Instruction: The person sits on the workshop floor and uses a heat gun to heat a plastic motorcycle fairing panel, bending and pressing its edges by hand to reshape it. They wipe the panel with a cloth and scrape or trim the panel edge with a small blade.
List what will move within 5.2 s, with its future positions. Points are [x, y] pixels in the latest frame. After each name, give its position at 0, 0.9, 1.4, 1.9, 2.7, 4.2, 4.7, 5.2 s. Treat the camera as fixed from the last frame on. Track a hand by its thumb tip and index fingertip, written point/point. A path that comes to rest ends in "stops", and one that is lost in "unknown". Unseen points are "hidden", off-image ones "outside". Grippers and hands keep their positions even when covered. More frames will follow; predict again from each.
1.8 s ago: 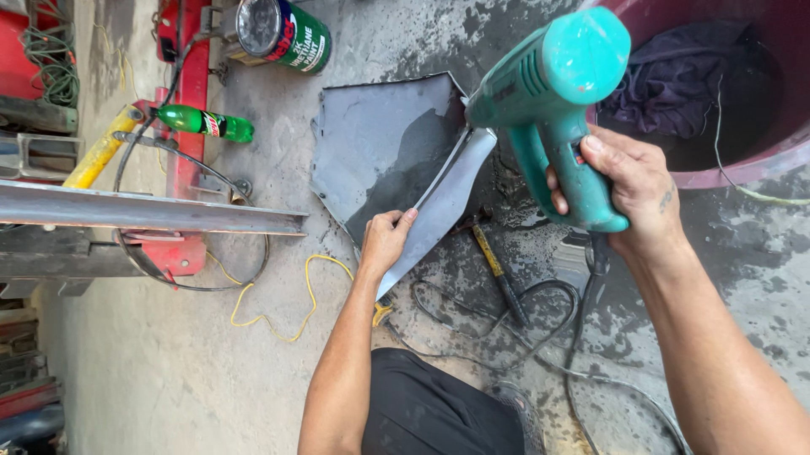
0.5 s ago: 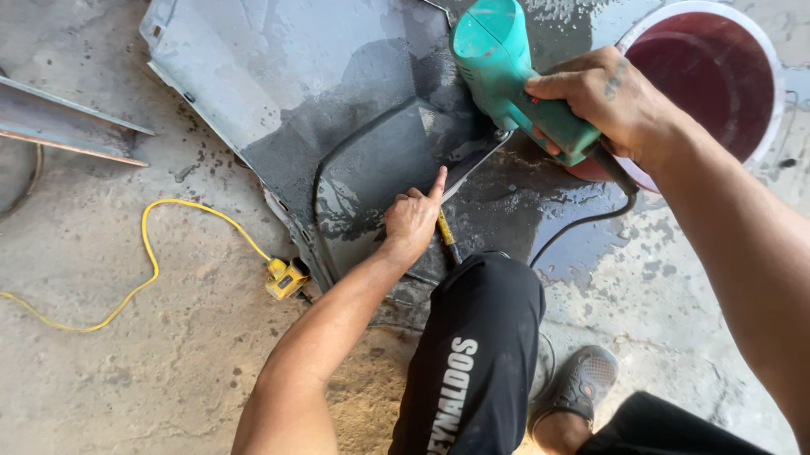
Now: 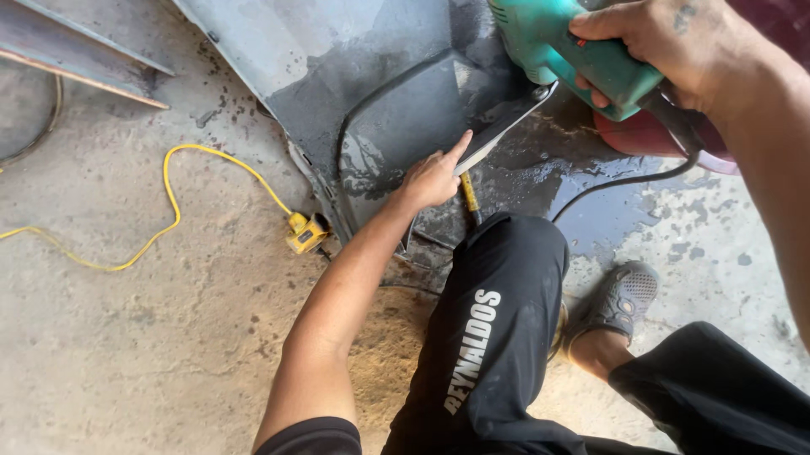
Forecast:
teal heat gun: [549, 40] [534, 16] [528, 14] outside [539, 10] [714, 96] [746, 101] [764, 93]
grey plastic fairing panel: [367, 82] [365, 71] [365, 71] [381, 93] [421, 89] [445, 60] [408, 63] [414, 51]
left hand: [457, 179]/[470, 124] [455, 171]/[462, 145] [455, 172]/[461, 147] [453, 175]/[460, 149] [444, 170]/[450, 145] [464, 157]/[465, 132] [449, 134]/[454, 114] [441, 139]/[445, 120]
right hand: [579, 24]/[575, 52] [559, 13]/[552, 35] [548, 11]/[540, 36] [521, 51]/[499, 37] [527, 43]/[525, 61] [667, 145]/[633, 116] [672, 165]/[648, 157] [703, 152]/[662, 136]

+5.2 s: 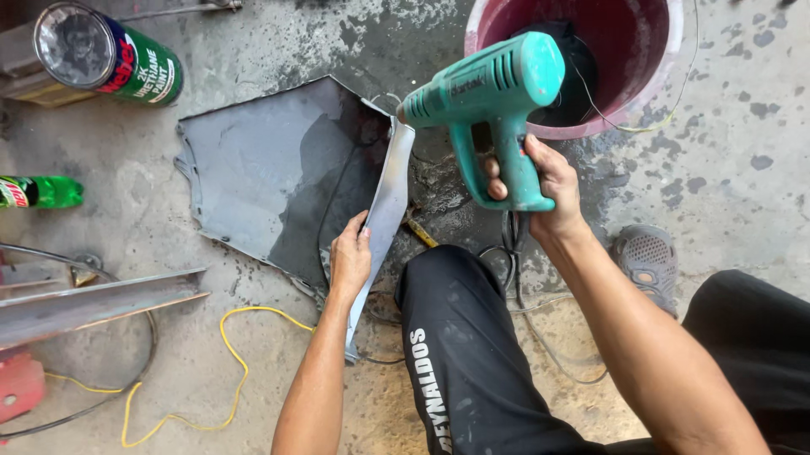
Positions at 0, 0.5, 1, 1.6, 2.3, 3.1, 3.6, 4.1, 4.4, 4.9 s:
teal heat gun: [494, 94] [509, 101] [758, 79] [627, 139] stops
grey plastic fairing panel: [301, 183] [302, 182] [289, 181] [302, 173] [309, 164] [309, 160] [317, 160] [313, 163] [312, 164] [307, 166]
left hand: [363, 231]/[362, 213] [371, 230]/[356, 208] [397, 155]/[374, 120] [387, 146]/[386, 119] [392, 169]/[374, 146] [392, 155]/[388, 146] [377, 181]/[368, 171] [383, 184]/[369, 170] [385, 182]/[373, 170] [378, 178]/[380, 177]
right hand: [533, 141]/[497, 145] [548, 152]/[505, 156] [745, 126]/[734, 122] [587, 193]/[586, 169] [395, 146]/[386, 127] [398, 156]/[396, 141] [399, 181]/[376, 162] [394, 185]/[379, 174] [398, 184]/[378, 172] [401, 182]/[378, 169]

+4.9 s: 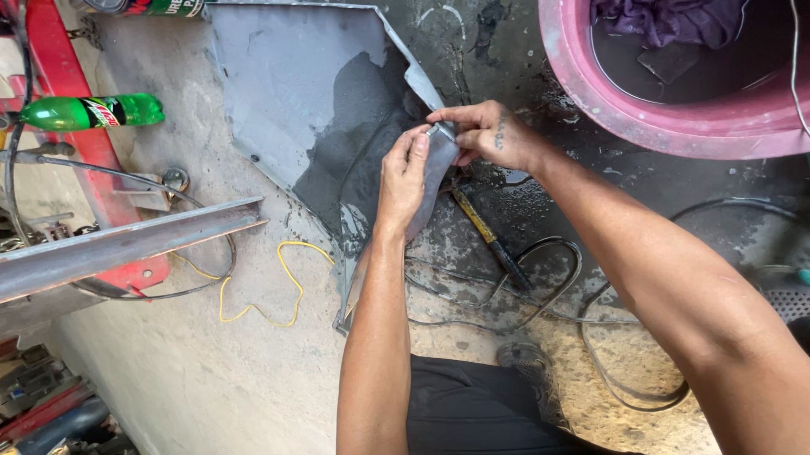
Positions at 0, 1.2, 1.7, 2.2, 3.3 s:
grey plastic fairing panel: [334, 116] [327, 114] [330, 114] [326, 124] [316, 145]
left hand: [422, 135]/[430, 128] [442, 136]/[430, 112] [414, 131]/[405, 114] [408, 161]/[382, 132] [423, 152]/[413, 143]
right hand: [456, 139]/[428, 117] [456, 133]/[436, 115] [448, 133]/[430, 113] [438, 137]/[420, 111] [436, 139]/[424, 125]

